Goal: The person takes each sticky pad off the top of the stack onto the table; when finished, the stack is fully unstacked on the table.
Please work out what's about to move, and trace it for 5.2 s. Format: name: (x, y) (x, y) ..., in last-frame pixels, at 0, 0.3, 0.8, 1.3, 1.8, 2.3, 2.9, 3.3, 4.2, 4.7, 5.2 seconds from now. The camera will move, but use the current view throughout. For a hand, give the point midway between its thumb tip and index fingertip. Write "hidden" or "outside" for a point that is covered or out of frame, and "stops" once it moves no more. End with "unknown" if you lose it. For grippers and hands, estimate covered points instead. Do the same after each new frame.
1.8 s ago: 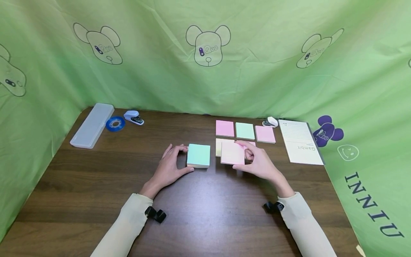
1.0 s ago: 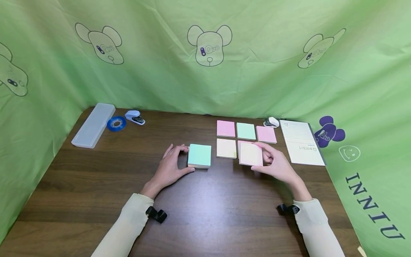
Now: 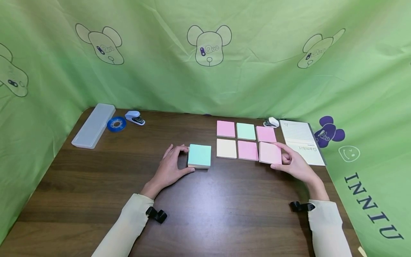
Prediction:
right hand: (276, 156) (279, 157) (278, 158) (278, 158) (278, 156) (277, 155) (277, 156) (277, 154) (264, 154) (252, 153) (239, 155)

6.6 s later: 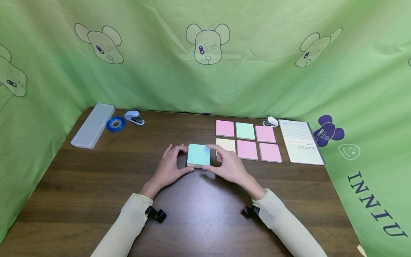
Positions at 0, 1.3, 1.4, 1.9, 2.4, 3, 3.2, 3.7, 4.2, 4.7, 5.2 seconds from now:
turquoise sticky pad: (198, 154) (199, 154) (199, 154) (200, 153) (200, 153) (204, 153) (207, 154) (212, 156) (218, 159) (223, 162) (225, 167)
right hand: (207, 157) (205, 157) (205, 157) (205, 157) (206, 156) (210, 156) (212, 156) (218, 159) (224, 162) (228, 166) (231, 171)

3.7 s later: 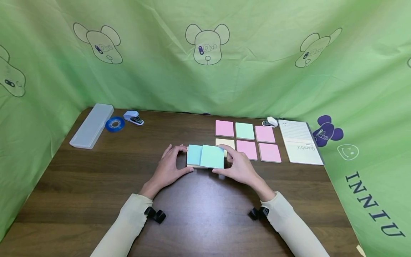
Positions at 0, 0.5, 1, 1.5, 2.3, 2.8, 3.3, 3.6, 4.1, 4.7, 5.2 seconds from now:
turquoise sticky pad: (212, 156) (218, 159) (223, 163) (225, 168) (225, 170) (225, 170) stops
right hand: (217, 159) (223, 162) (228, 166) (230, 171) (232, 173) (232, 174) (232, 174) (232, 173) (230, 172) (225, 166) (217, 162)

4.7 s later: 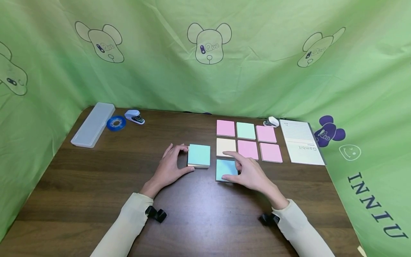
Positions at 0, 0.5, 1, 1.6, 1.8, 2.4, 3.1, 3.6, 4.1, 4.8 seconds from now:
turquoise sticky pad: (199, 155) (199, 155) (199, 155) (199, 155) (199, 155) (200, 155) (200, 155) (201, 155) (203, 154) (215, 155)
right hand: (226, 166) (218, 162) (211, 158) (207, 156) (207, 156) (207, 157) (206, 157) (207, 159) (208, 158) (221, 158)

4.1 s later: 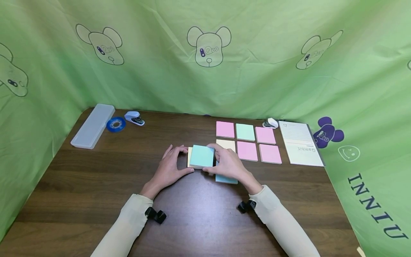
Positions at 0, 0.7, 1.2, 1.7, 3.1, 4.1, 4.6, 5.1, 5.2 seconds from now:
turquoise sticky pad: (202, 156) (214, 156) (223, 158) (231, 161) (251, 172) stops
right hand: (208, 159) (220, 160) (229, 161) (237, 164) (256, 175) stops

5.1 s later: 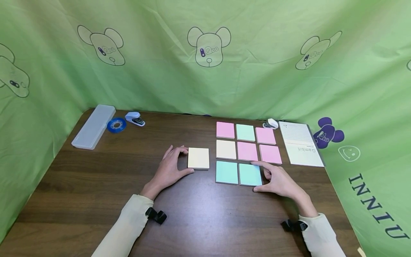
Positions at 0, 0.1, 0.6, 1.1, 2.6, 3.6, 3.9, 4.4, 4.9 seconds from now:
pale yellow sticky pad: (198, 158) (198, 158) (198, 158) (198, 158) (198, 158) (199, 158) (199, 158) (199, 157) (204, 149)
right hand: (256, 177) (256, 177) (251, 173) (241, 166) (211, 158) (205, 160) (205, 160) (206, 159) (210, 151)

